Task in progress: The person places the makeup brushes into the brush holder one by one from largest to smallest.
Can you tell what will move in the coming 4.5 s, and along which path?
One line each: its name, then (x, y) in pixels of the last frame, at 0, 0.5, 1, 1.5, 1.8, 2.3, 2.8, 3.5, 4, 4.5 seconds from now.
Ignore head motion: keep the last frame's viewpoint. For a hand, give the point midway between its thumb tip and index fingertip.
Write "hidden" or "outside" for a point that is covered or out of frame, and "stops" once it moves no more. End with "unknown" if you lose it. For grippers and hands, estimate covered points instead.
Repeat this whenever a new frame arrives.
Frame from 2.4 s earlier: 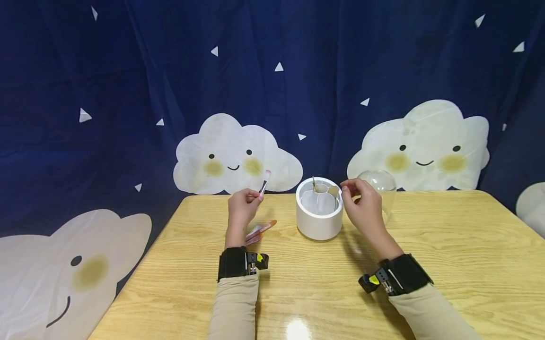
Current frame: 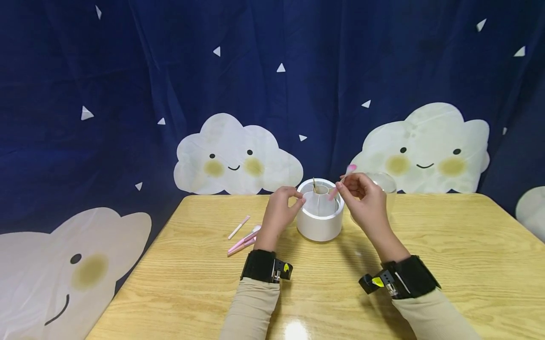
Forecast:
large pink-tipped makeup brush: (341, 183) (339, 189) (338, 193) (336, 196) (334, 199) (333, 200) (332, 203) stops
left hand: (305, 198) (309, 203) (310, 205) (312, 200) (311, 199) (311, 200) (311, 200) (310, 200) (305, 201) (273, 212)
right hand: (342, 184) (341, 187) (341, 191) (339, 195) (337, 198) (337, 202) (336, 204) (336, 204) (338, 198) (339, 196)

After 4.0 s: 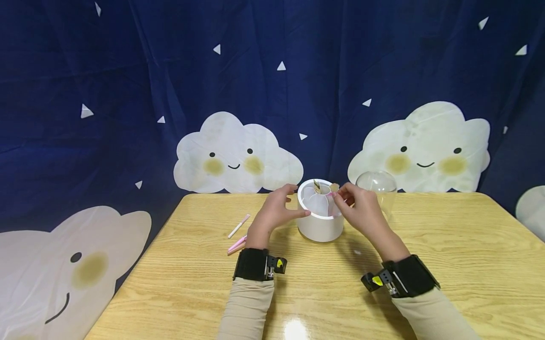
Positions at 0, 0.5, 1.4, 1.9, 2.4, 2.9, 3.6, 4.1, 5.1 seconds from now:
pink-tipped makeup brush with silver ferrule: (239, 242) (239, 242) (239, 242) (250, 230) (252, 222) (260, 202) (284, 182) (307, 183) (337, 187)
left hand: (305, 200) (273, 211) (246, 236) (245, 234) (254, 224) (265, 201) (288, 183) (308, 188) (324, 191)
right hand: (339, 197) (339, 195) (337, 196) (335, 196) (337, 195) (337, 195) (335, 192) (332, 192) (336, 184)

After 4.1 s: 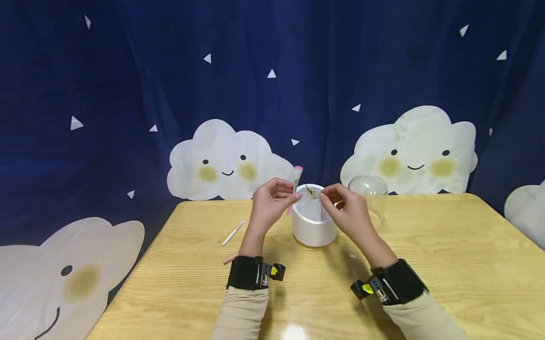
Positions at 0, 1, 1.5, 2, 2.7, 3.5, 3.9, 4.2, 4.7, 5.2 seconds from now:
pink-tipped makeup brush with silver ferrule: (295, 189) (325, 192) (333, 193) (326, 200) (325, 203) (324, 204) (323, 207) (323, 208) (326, 202) (326, 202)
left hand: (300, 193) (315, 195) (300, 203) (304, 207) (305, 208) (304, 207) (304, 208) (304, 207) (302, 204) (299, 204)
right hand: (324, 196) (327, 188) (336, 190) (330, 197) (328, 201) (328, 203) (328, 203) (330, 201) (334, 198) (336, 197)

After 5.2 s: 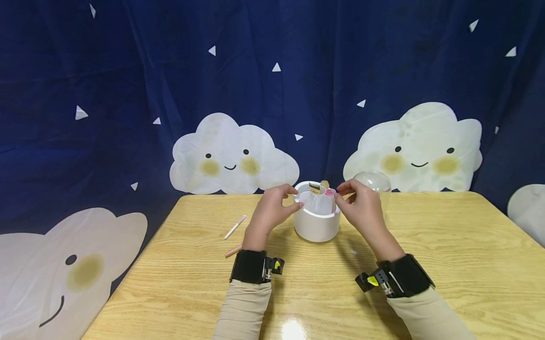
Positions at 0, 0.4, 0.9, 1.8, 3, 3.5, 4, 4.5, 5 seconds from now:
flat orange-bristled makeup brush: hidden hidden (257, 230) (257, 226) (269, 184) (287, 174) (314, 181) (327, 184) (328, 182)
left hand: (302, 199) (297, 198) (257, 221) (253, 234) (271, 192) (289, 183) (313, 191) (323, 197) (318, 193)
right hand: (340, 193) (341, 192) (342, 193) (340, 194) (339, 195) (336, 193) (327, 188) (327, 186) (330, 184)

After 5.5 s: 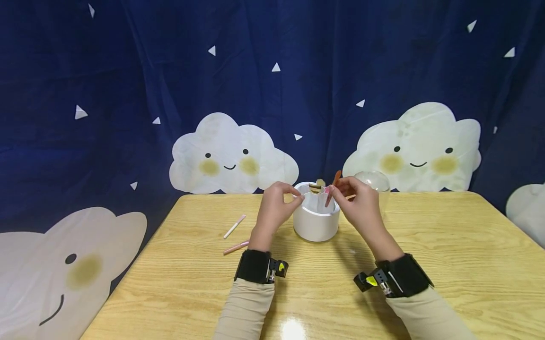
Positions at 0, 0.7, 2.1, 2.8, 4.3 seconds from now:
flat orange-bristled makeup brush: (332, 189) (326, 199) (321, 205) stops
left hand: (302, 196) (303, 197) (303, 199) (296, 195) (246, 245)
right hand: (335, 187) (329, 201) (328, 205) (330, 203) (331, 201)

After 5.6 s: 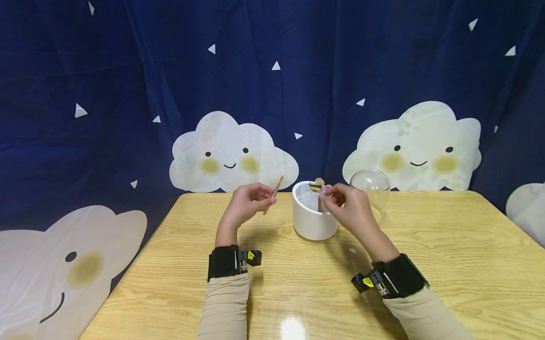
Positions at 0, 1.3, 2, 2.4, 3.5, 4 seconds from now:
slim pink makeup brush with orange tip: (273, 195) (317, 191) (330, 183) (328, 190) (323, 199) (322, 204)
left hand: (277, 197) (317, 195) (302, 193) (302, 197) stops
right hand: (329, 198) (321, 186) (334, 179) (332, 187) (328, 203) (328, 203)

